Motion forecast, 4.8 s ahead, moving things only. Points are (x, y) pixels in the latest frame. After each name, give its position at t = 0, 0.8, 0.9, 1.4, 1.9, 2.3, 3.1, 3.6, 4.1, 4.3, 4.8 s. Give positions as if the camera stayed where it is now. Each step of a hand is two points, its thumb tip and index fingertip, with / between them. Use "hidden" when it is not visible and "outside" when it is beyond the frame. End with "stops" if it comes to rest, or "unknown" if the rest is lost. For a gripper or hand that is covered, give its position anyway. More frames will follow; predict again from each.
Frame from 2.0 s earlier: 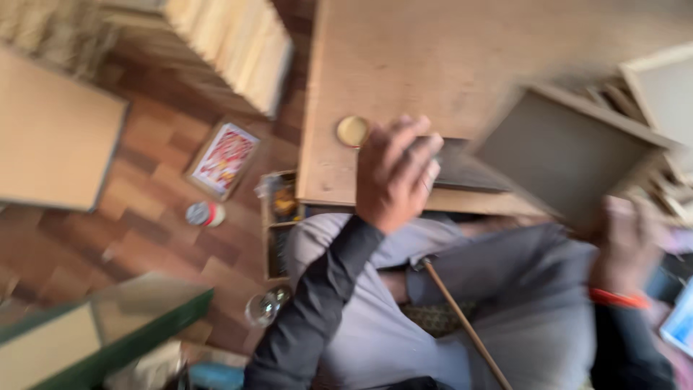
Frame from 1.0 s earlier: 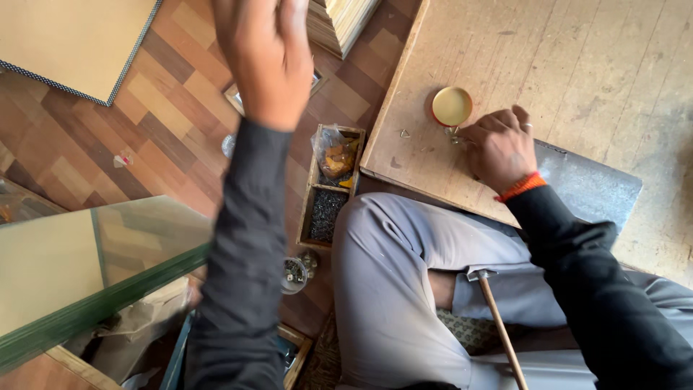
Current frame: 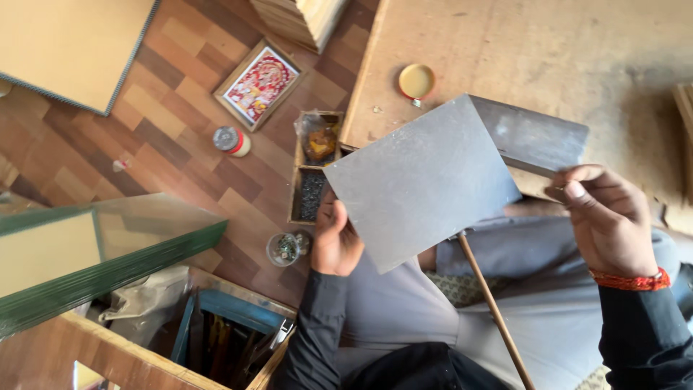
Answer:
wooden picture frame with gray backing: (422, 182) (434, 201) (434, 202) (490, 185) (504, 163) (501, 152) (513, 165) (489, 180) (518, 131) (526, 116) (528, 105)
small triangular metal hanger: (561, 190) (483, 257) (494, 256) (504, 211) (516, 158) hidden hidden (487, 190) (528, 176) (542, 172) (552, 156)
left hand: (340, 204)/(351, 174) (421, 259)/(425, 231) (417, 247)/(422, 228) (475, 181)/(481, 183) (495, 164)/(500, 163) (499, 156)/(505, 154) (507, 163)/(507, 161) (498, 203)/(495, 193) (312, 194)/(309, 192) (318, 193)/(314, 194) (303, 203)/(300, 201)
right hand: (566, 187)/(563, 187) (499, 264)/(495, 257) (510, 262)/(509, 253) (516, 181)/(523, 174) (527, 150)/(556, 149) (527, 143)/(527, 149) (545, 182)/(550, 155) (553, 199)/(538, 191) (603, 167)/(598, 136) (592, 148)/(586, 129) (540, 227)/(546, 208)

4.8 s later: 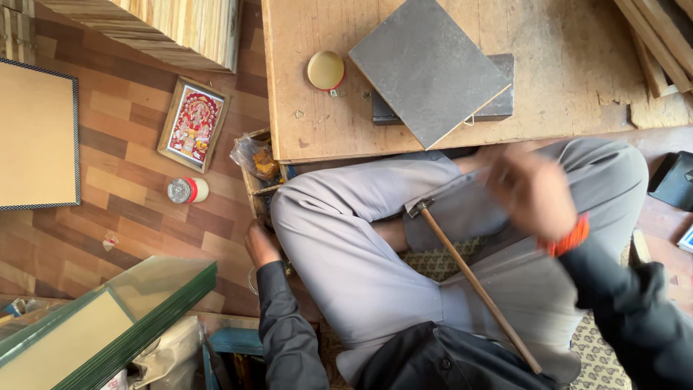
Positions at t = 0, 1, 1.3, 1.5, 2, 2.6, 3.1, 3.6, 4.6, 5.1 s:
wooden picture frame with gray backing: (429, 68) (429, 68) (429, 68) (429, 68) (429, 68) (429, 68) (429, 68) (432, 58) (630, 27) hidden
small hammer with wooden handle: (479, 287) (567, 180) (546, 170) (539, 162) (524, 150) (574, 153) (526, 157) (492, 236) (468, 268) (468, 268)
left hand: (272, 223)/(270, 222) (467, 89)/(462, 88) (457, 90)/(452, 90) (459, 92)/(457, 88) (467, 95)/(460, 93) (452, 103)/(456, 82) (447, 106)/(451, 63) (449, 125)/(465, 107) (273, 75)/(267, 66) (156, 65)/(145, 71)
right hand: (485, 180)/(485, 158) (559, 244)/(592, 203) (553, 233)/(574, 194) (547, 224)/(565, 184) (543, 214)/(550, 179) (548, 207)/(562, 184) (542, 221)/(547, 189) (510, 289)/(512, 248) (688, 126)/(673, 140) (514, 139)/(515, 133)

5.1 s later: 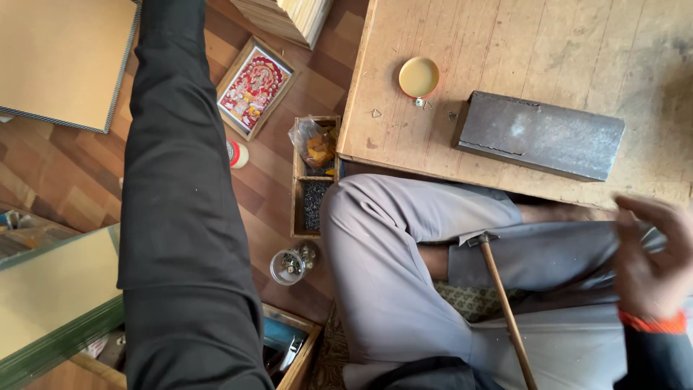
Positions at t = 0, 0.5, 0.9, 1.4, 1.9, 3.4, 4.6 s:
wooden picture frame with white backing: hidden hidden (346, 68) (449, 198) stops
small triangular metal hanger: hidden hidden hidden (544, 265) (542, 301) (543, 314) (538, 315)
right hand: (616, 213)/(617, 207) (452, 112)/(461, 105) (488, 148)/(489, 141) (553, 268)/(557, 257) (549, 307)/(556, 302) (551, 325)/(555, 311) (537, 329)/(544, 314)

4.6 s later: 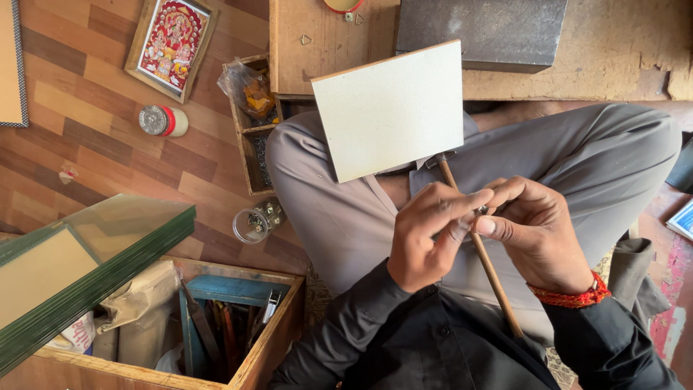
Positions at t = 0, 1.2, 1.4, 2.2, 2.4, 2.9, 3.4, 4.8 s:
small triangular metal hanger: (482, 209) (477, 205) (477, 206) (477, 212) (479, 211) (485, 214) (487, 219) (538, 188)
left hand: (476, 216)/(488, 193) (461, 202)/(471, 197) (463, 206)/(473, 201) (468, 212)/(465, 206) (469, 211)/(465, 206) (473, 215)/(469, 213) (481, 220)/(474, 213) (440, 186)/(430, 171)
right hand: (485, 224)/(489, 208) (486, 217)/(494, 208) (484, 212)/(488, 205) (483, 228)/(497, 198) (490, 226)/(514, 183) (492, 220)/(498, 203) (495, 222)/(508, 219) (546, 191)/(538, 192)

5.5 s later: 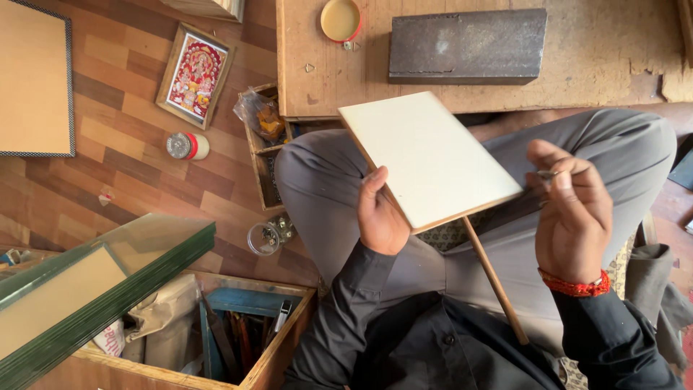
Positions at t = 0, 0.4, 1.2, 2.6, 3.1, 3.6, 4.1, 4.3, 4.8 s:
wooden picture frame with white backing: (429, 160) (438, 130) (452, 97) (451, 82) (455, 82) (451, 110) (445, 114) stops
small triangular metal hanger: (545, 174) (526, 172) hidden hidden hidden (458, 119) hidden hidden hidden
left hand: (381, 175)/(400, 154) (358, 138)/(402, 128) (435, 101)/(431, 91) (445, 88)/(444, 85) (444, 88)/(441, 87) (445, 115)/(435, 99) (452, 127)/(440, 109) (454, 130)/(445, 114) (447, 136)/(434, 118)
right hand: (566, 174)/(559, 173) (542, 172)/(535, 170) (483, 88)/(474, 83) (442, 73)/(431, 60) (457, 154)/(466, 81) (496, 133)/(503, 113) (491, 142)/(497, 118) (488, 144)/(494, 118) (491, 151)/(505, 123)

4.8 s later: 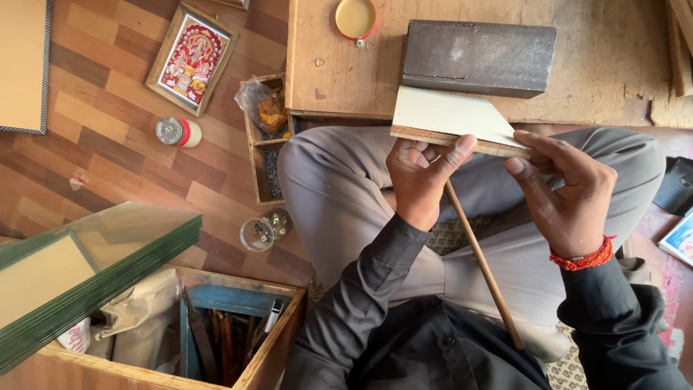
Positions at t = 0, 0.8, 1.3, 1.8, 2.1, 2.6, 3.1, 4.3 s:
wooden picture frame with white backing: (459, 122) (448, 127) (462, 90) (481, 20) (483, 25) (481, 28) (482, 25) (476, 8)
small hammer with wooden handle: (482, 259) (482, 259) (482, 259) (482, 259) (482, 259) (482, 259) (482, 259) (533, 133)
small triangular metal hanger: hidden (454, 158) (493, 171) (488, 83) hidden hidden hidden hidden
left hand: (465, 140)/(451, 121) (429, 180)/(423, 168) (278, 163)/(277, 163) (269, 176)/(267, 175) (287, 115)/(283, 109) (478, 64)/(483, 56) (480, 75)/(476, 63) (486, 72)/(477, 71)
right hand: (506, 158)/(521, 132) (523, 155)/(512, 145) (555, 140)/(549, 115) (537, 69)/(542, 61) (496, 90)/(514, 72) (494, 91)/(514, 77) (493, 140)/(507, 108) (547, 191)/(555, 152)

